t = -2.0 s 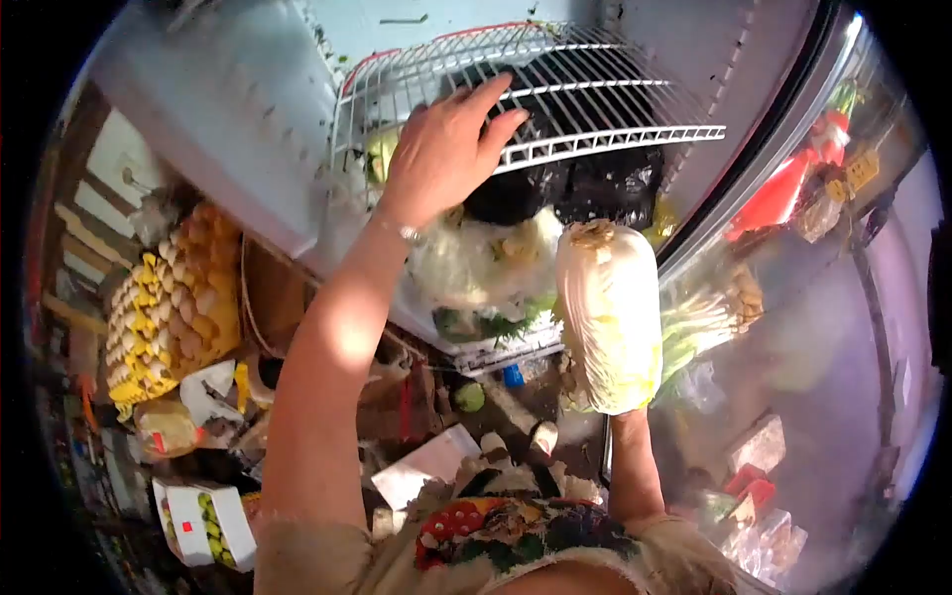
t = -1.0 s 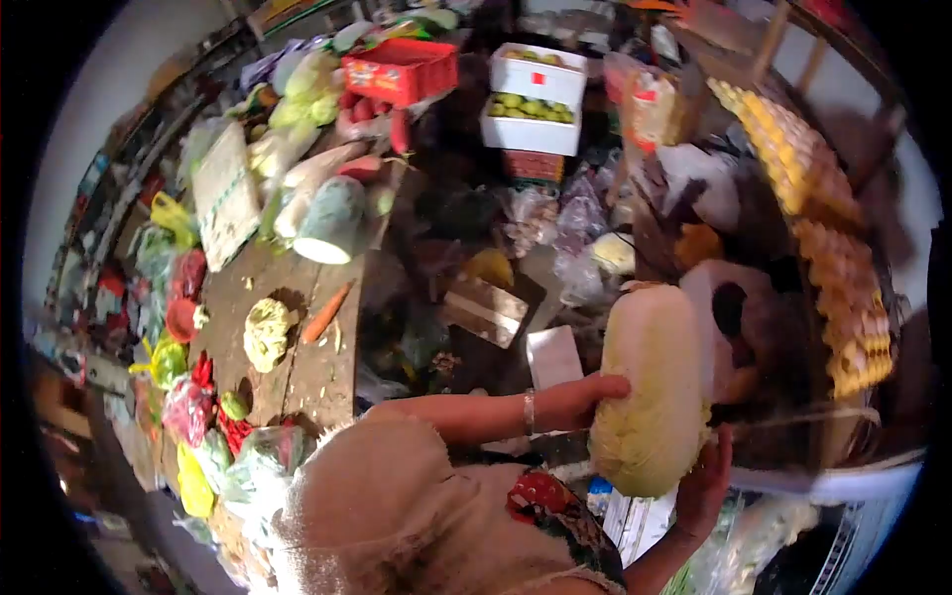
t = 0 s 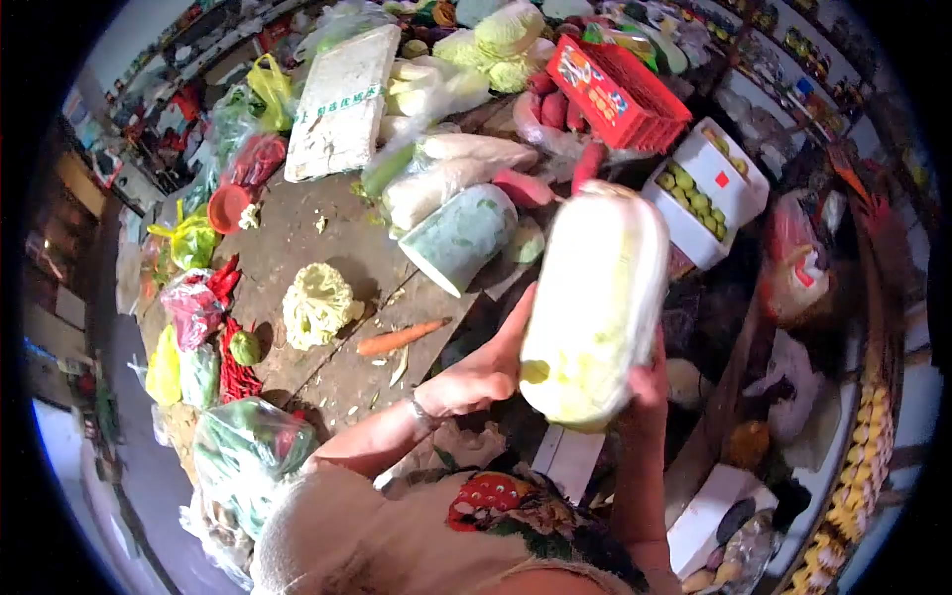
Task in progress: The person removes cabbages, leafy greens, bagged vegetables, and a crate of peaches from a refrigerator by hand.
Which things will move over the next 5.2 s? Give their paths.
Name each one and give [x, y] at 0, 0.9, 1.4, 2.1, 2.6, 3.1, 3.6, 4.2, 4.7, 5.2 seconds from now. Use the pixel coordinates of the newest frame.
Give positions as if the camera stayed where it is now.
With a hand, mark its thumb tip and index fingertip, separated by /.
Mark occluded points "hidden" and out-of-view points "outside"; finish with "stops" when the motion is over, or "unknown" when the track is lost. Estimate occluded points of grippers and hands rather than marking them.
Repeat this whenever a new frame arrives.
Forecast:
napa cabbage: [593, 305] [424, 9] [470, 24] [460, 28] [460, 28] hidden hidden hidden hidden hidden
left hand: [507, 391]/[541, 295] [433, 21]/[411, 9] [459, 37]/[464, 17] [461, 84]/[465, 65] [496, 189]/[515, 168] [633, 440]/[650, 439] [633, 532]/[646, 538] outside outside unknown
right hand: [630, 370]/[635, 309] [545, 168]/[539, 161] [546, 183]/[539, 175] [545, 180]/[541, 171] [577, 323]/[576, 312] [606, 560]/[611, 556] outside unknown

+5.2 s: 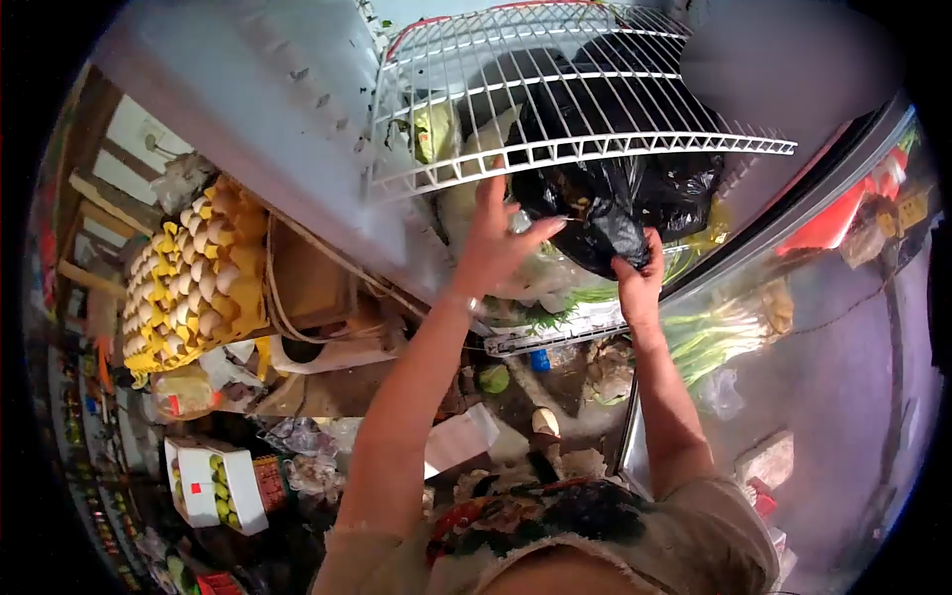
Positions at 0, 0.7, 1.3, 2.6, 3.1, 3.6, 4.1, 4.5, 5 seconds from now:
small black plastic bag: [588, 211] [637, 246] [530, 392] [487, 428] [496, 418] [485, 427] [488, 425] [484, 437] [470, 449]
black plastic bag: hidden [614, 96] [614, 96] [546, 205] [555, 223] [545, 232] [587, 256] [601, 263] [607, 323]
left hand: [556, 226]/[503, 163] [626, 362]/[611, 349] [526, 390]/[526, 383] [465, 443]/[469, 444] [473, 440]/[479, 441] [471, 450]/[475, 452] [469, 453]/[474, 455] [462, 458]/[467, 459] [455, 475]/[458, 473]
right hand: [613, 259]/[629, 237] [614, 337]/[628, 304] [580, 404]/[576, 376] [529, 278]/[509, 259] [637, 206]/[651, 180] [515, 201]/[506, 148] [592, 282]/[578, 257] [618, 290]/[632, 232] [635, 357]/[636, 335]

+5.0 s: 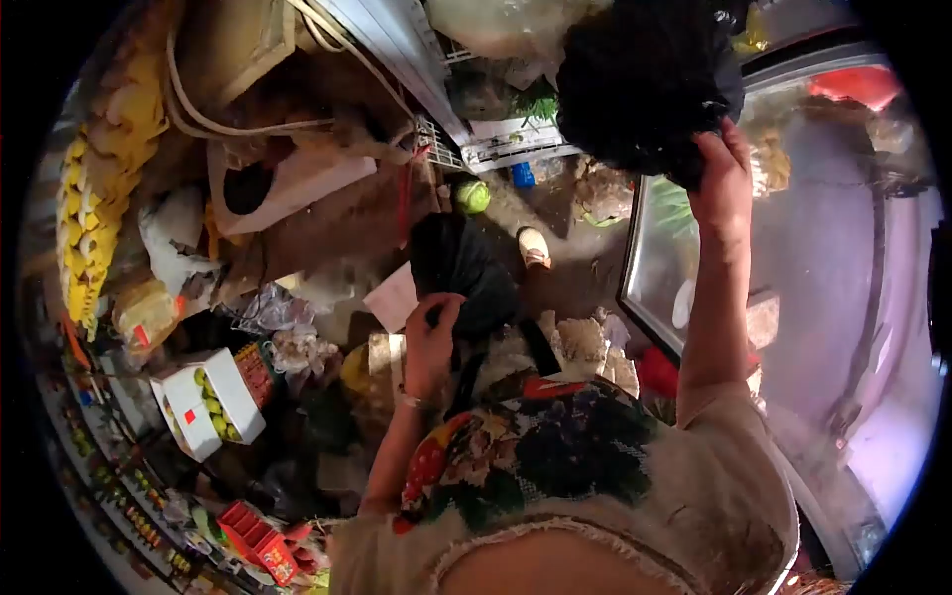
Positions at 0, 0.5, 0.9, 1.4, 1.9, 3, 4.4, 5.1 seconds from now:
small black plastic bag: [461, 272] [483, 233] [504, 212] stops
black plastic bag: [647, 89] [568, 235] [583, 199] [574, 188] [574, 188] [574, 188] hidden hidden
large black plastic bag: outside outside outside outside outside [771, 42] [547, 118] [547, 118]
clear bag of cauliflower: [498, 22] [498, 22] [498, 22] [498, 22] [498, 22] [498, 22] [498, 22] [516, 11]
left hand: [452, 303]/[456, 300] [498, 262]/[498, 262] [500, 227]/[501, 227] [490, 232]/[491, 224] [456, 286]/[456, 274] [434, 315]/[435, 303] [435, 305]/[436, 298] [442, 278]/[439, 260]
right hand: [695, 127]/[689, 104] [590, 221]/[588, 221] [587, 206]/[592, 202] [640, 99]/[642, 84] outside [874, 114]/[854, 67] [496, 38]/outside outside

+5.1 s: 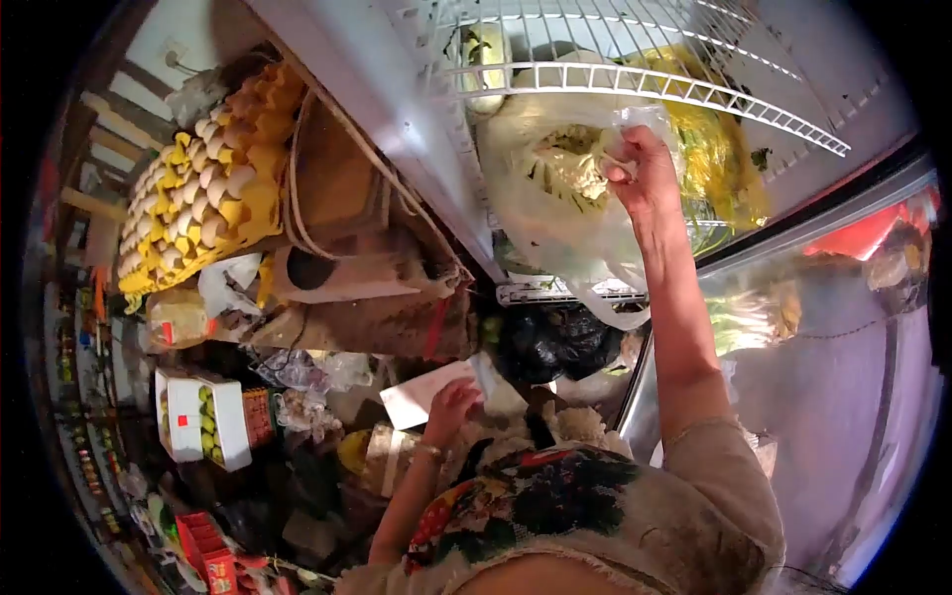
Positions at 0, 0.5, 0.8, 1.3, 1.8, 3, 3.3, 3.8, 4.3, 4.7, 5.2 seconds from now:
clear bag of cauliflower: [573, 186] [580, 173] [590, 181] [632, 153] [619, 310] outside outside outside outside stops
left hand: [472, 395]/[472, 380] [551, 268]/[528, 240] [587, 219]/[583, 205] [589, 259]/[581, 213] [532, 287]/[556, 270] outside outside outside outside [480, 505]/[493, 497] [525, 134]/[517, 14]
right hand: [624, 133]/[634, 138] [647, 193]/[644, 177] [597, 270]/[618, 186] [704, 150]/[690, 141] [655, 312]/[633, 282] outside outside outside outside outside [576, 494]/[590, 471]

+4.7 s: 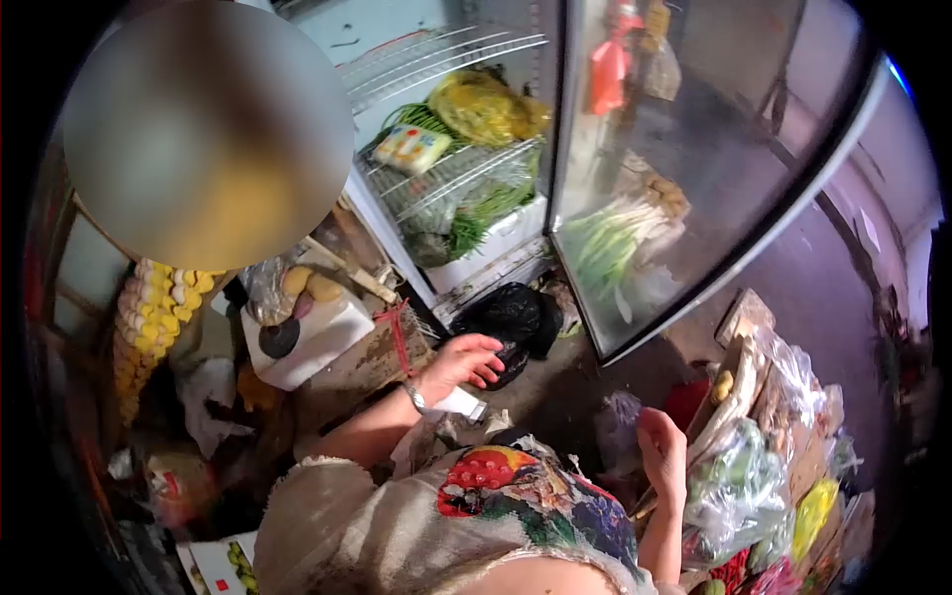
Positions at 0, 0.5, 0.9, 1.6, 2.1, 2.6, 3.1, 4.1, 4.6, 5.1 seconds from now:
yellow plastic bag of vegetables: [485, 107] [485, 107] [485, 107] [494, 107] [485, 102] [484, 118] [478, 126] [626, 353] [853, 521] [807, 500]
left hand: [491, 353]/[499, 349] [382, 101]/[367, 72] [407, 98]/[403, 58] [398, 96]/[405, 60] [397, 96]/[404, 61] [397, 97]/[405, 62] [402, 94]/[409, 60] [389, 96]/[395, 71] [389, 105]/[391, 80] [399, 100]/[399, 74]
right hand: [643, 433]/[644, 415] [537, 279]/[534, 263] [502, 165]/[506, 140] [463, 124]/[467, 125] [489, 100]/[490, 90] [493, 98]/[493, 93] [466, 121]/[466, 117] [671, 346]/[666, 362] unknown

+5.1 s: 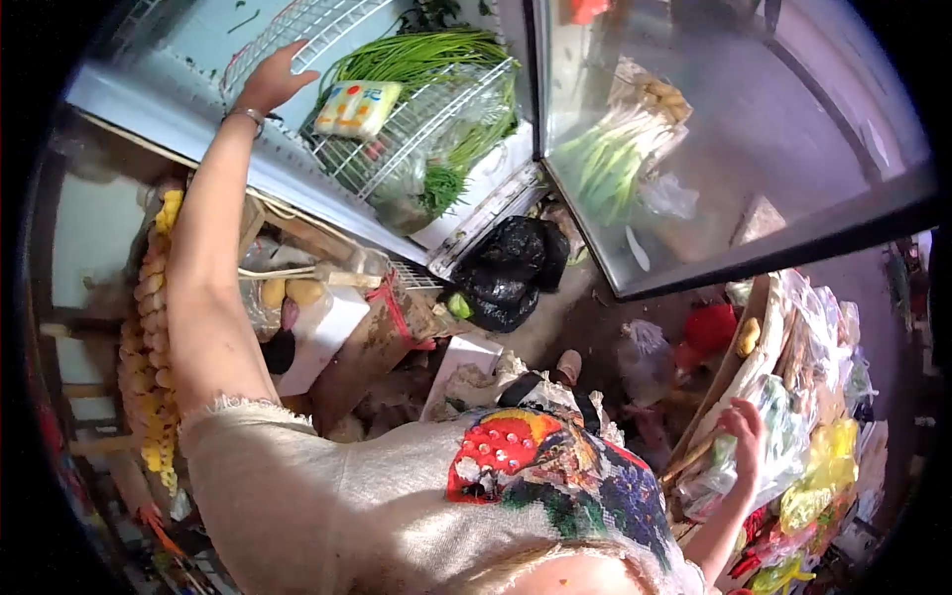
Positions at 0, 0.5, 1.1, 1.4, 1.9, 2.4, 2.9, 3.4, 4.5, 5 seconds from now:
printed packet of mushrooms: [355, 109] [355, 109] [355, 109] [350, 121] [395, 149] [546, 228] [672, 365] [783, 500] hidden hidden
right hand: [736, 411]/[733, 398] [555, 300]/[553, 286] [367, 100]/[389, 76] [349, 115]/[367, 87] [432, 127]/[416, 140] [595, 238]/[566, 229] [681, 410]/[701, 391] [769, 529]/[772, 523] [439, 135]/[440, 104] [411, 87]/[406, 39]

